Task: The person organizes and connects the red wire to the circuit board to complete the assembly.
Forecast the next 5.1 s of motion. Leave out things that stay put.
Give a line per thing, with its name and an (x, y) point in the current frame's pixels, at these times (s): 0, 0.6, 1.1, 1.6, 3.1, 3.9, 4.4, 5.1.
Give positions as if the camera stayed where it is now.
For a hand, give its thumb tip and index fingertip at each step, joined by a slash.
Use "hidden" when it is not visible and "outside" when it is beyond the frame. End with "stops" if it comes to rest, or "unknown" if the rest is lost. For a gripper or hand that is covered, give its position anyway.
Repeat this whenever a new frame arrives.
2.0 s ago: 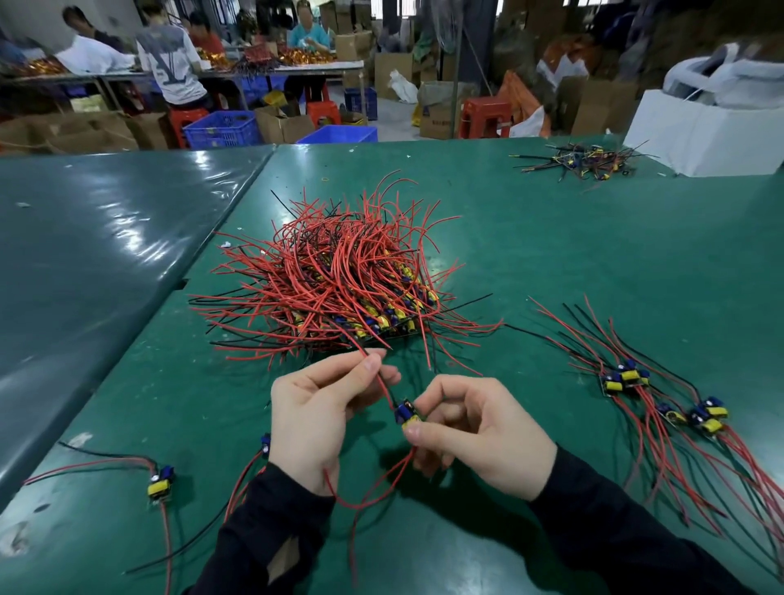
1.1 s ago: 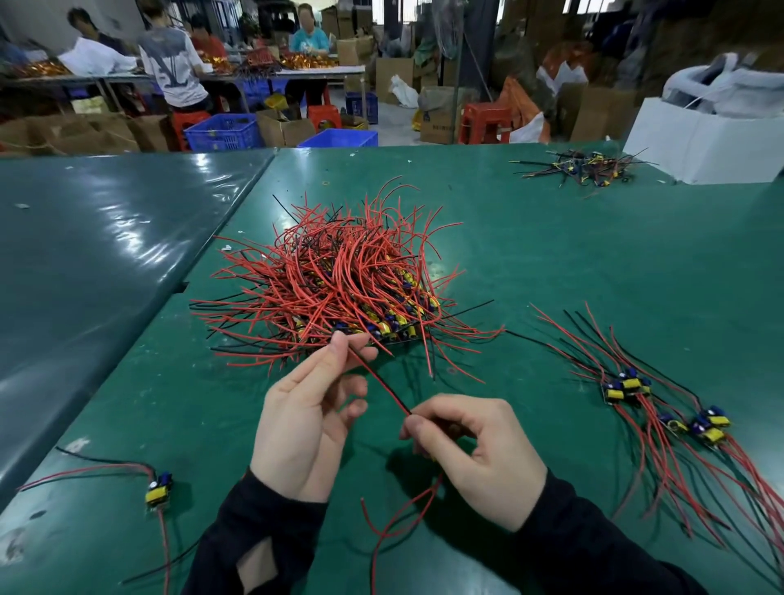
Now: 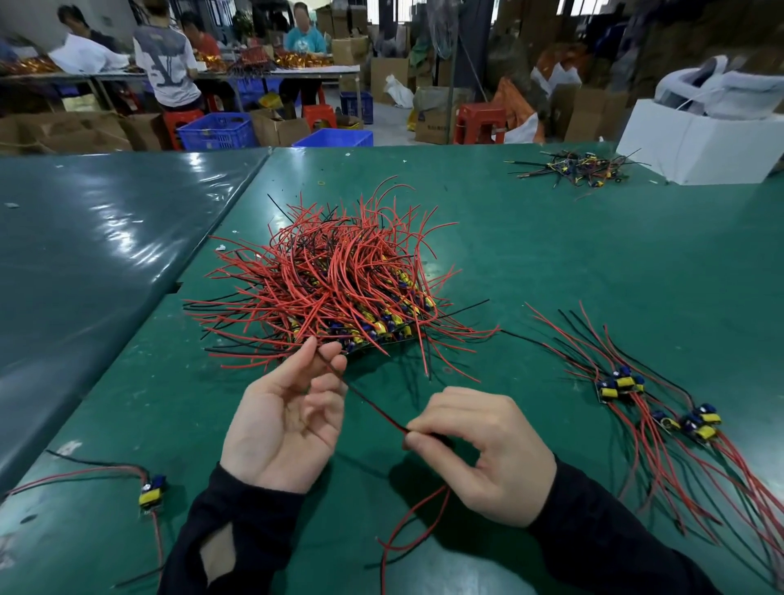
small circuit board with red and black wires: (429, 442) (429, 435) (425, 426) (425, 424) (430, 441) (430, 439) (428, 418) (426, 436)
left hand: (326, 343)/(336, 349) (410, 386)/(418, 377) (422, 403)/(422, 407) (394, 372)/(408, 393) (319, 338)/(344, 345) (291, 327)/(314, 305) (417, 387)/(432, 387) (361, 351)/(378, 357)
right hand: (408, 427)/(410, 440) (415, 418)/(404, 419) (407, 440)/(403, 434) (403, 443)/(397, 424) (407, 425)/(418, 452) (404, 432)/(410, 441) (410, 418)/(414, 425) (403, 435)/(414, 445)

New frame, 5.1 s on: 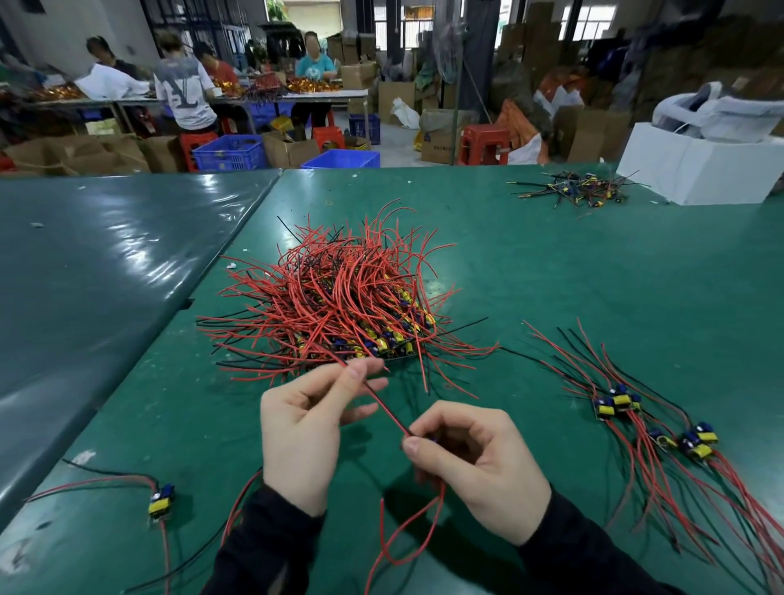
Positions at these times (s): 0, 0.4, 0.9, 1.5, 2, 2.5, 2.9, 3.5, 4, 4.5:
small circuit board with red and black wires: (423, 448) (418, 465) (429, 442) (461, 419) (455, 433) (454, 407) (456, 400) (455, 401) (460, 383) (456, 385)
left hand: (363, 365)/(378, 372) (323, 351)/(342, 359) (281, 329)/(337, 320) (465, 455)/(475, 467) (462, 472)/(473, 478) (451, 452)/(447, 461) (444, 438)/(445, 449) (438, 426)/(441, 441) (439, 430)/(453, 441) (431, 417)/(443, 447)
right hand: (401, 446)/(410, 456) (392, 468)/(406, 478) (406, 449)/(408, 449) (442, 399)/(445, 402) (430, 421)/(434, 414) (440, 426)/(436, 401) (438, 411)/(444, 392) (428, 408)/(448, 395) (437, 409)/(439, 391) (433, 407)/(439, 391)

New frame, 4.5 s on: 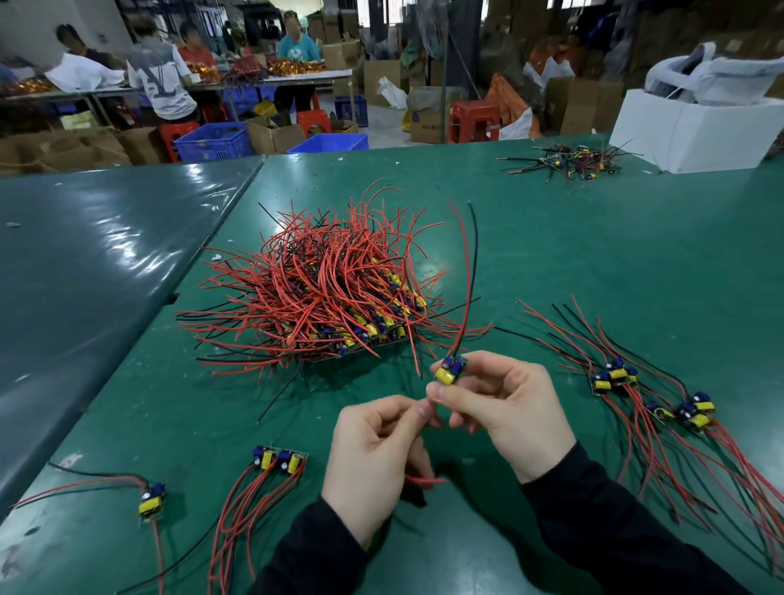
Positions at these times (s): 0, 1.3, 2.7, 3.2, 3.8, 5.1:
small circuit board with red and black wires: (450, 369) (481, 343) (450, 375) (494, 339) (509, 328) (474, 343)
left hand: (425, 403)/(438, 433) (467, 453)/(470, 503) (443, 431)/(456, 444) (469, 441)/(471, 474) (442, 453)/(450, 477) (446, 416)/(444, 442)
right hand: (426, 393)/(432, 377) (465, 363)/(458, 347) (437, 403)/(424, 379) (467, 352)/(473, 343) (485, 345)/(483, 332) (449, 368)/(437, 398)

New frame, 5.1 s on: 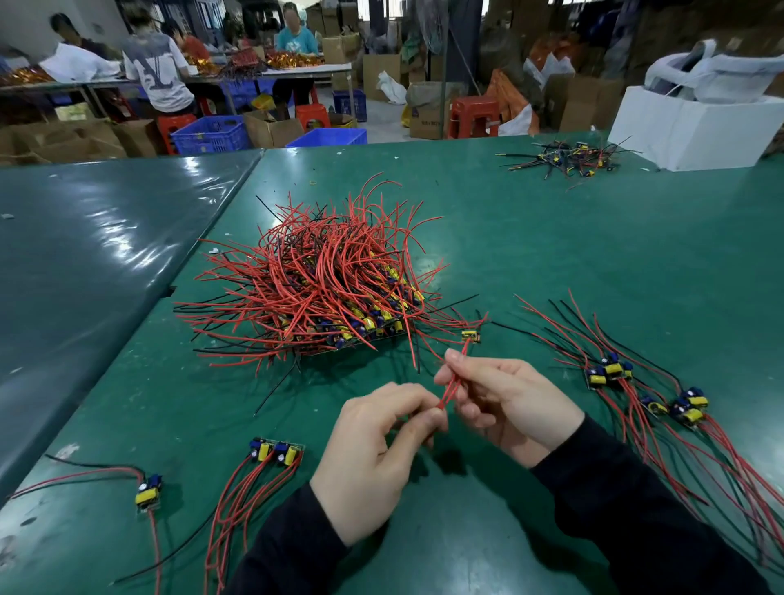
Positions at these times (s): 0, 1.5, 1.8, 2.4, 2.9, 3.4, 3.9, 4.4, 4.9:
small circuit board with red and black wires: (470, 335) (423, 352) (434, 374) (435, 370) (434, 370) (430, 375) (467, 341) (455, 346) (439, 361)
left hand: (443, 406)/(440, 432) (441, 404)/(451, 432) (447, 426)/(456, 435) (433, 414)/(447, 421) (429, 410)/(460, 411) (426, 404)/(442, 430) (440, 391)/(442, 441) unknown
right hand: (445, 359)/(434, 389) (415, 375)/(388, 387) (427, 364)/(415, 397) (420, 387)/(419, 391) (427, 384)/(413, 384) (418, 387)/(409, 382) (457, 350)/(439, 351) (449, 358)/(430, 358) (433, 372)/(415, 379)

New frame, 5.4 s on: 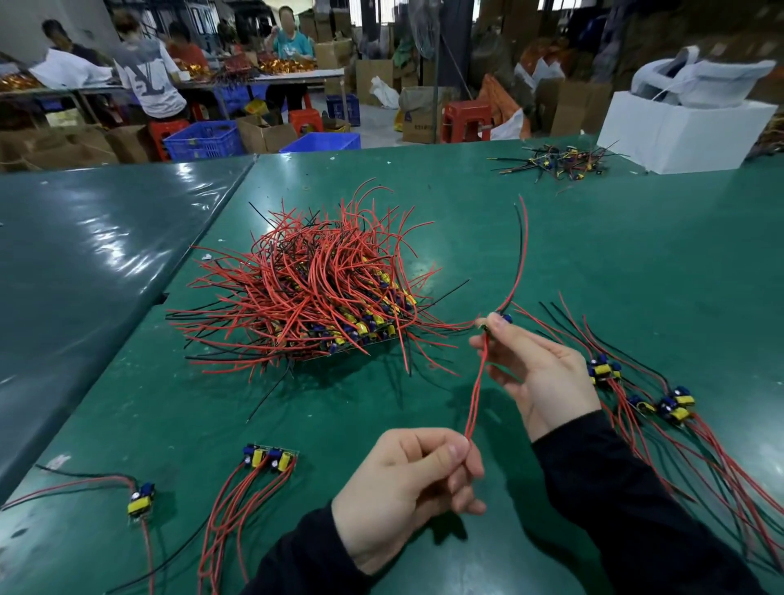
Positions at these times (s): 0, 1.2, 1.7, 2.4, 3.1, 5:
small circuit board with red and black wires: (497, 321) (444, 351) (497, 328) (511, 310) (582, 382) (576, 394)
left hand: (472, 444)/(484, 477) (439, 417)/(451, 420) (470, 442)/(473, 501) (470, 436)/(457, 521) (448, 411)/(449, 467) (400, 385)/(369, 409)
right hand: (488, 319)/(476, 325) (430, 363)/(422, 363) (495, 318)/(481, 324) (511, 310)/(484, 312) (573, 355)/(657, 372) (376, 435)/(389, 404)

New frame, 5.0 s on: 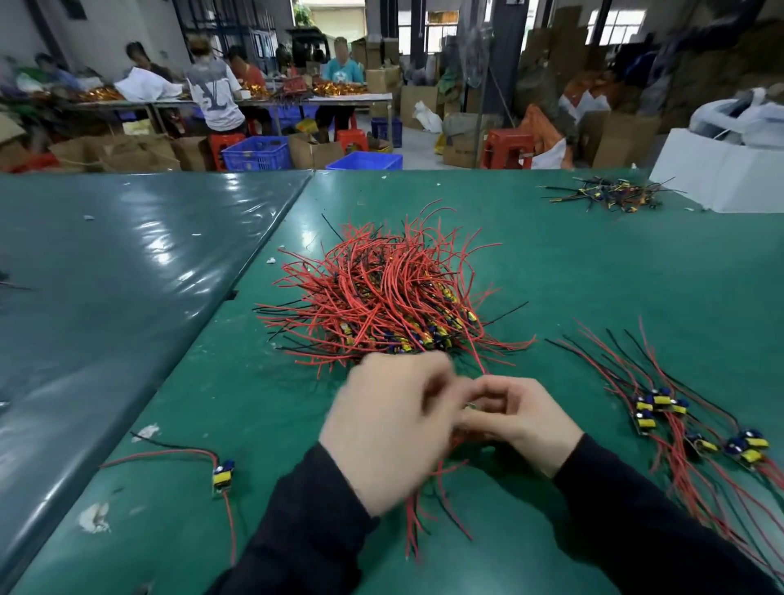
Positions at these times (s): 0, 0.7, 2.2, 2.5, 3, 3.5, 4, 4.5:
small circuit board with red and black wires: hidden (475, 419) (475, 413) (478, 411) (479, 415) (483, 408) (493, 388) (486, 403)
small circuit board with red and black wires: hidden (451, 417) (448, 412) (449, 410) (449, 413) (411, 415) (404, 433) hidden
left hand: (481, 391)/(448, 411) (467, 437)/(459, 409) (452, 431)/(446, 403) (458, 421)/(456, 411) (451, 416)/(460, 423) (434, 411)/(419, 424) (442, 382)/(444, 396) (461, 417)/(463, 424)
right hand: (444, 438)/(454, 411) (471, 436)/(470, 427) (466, 432)/(462, 422) (472, 430)/(465, 422) (464, 434)/(466, 425) (473, 428)/(468, 418) (489, 412)/(483, 386) (474, 417)/(472, 406)

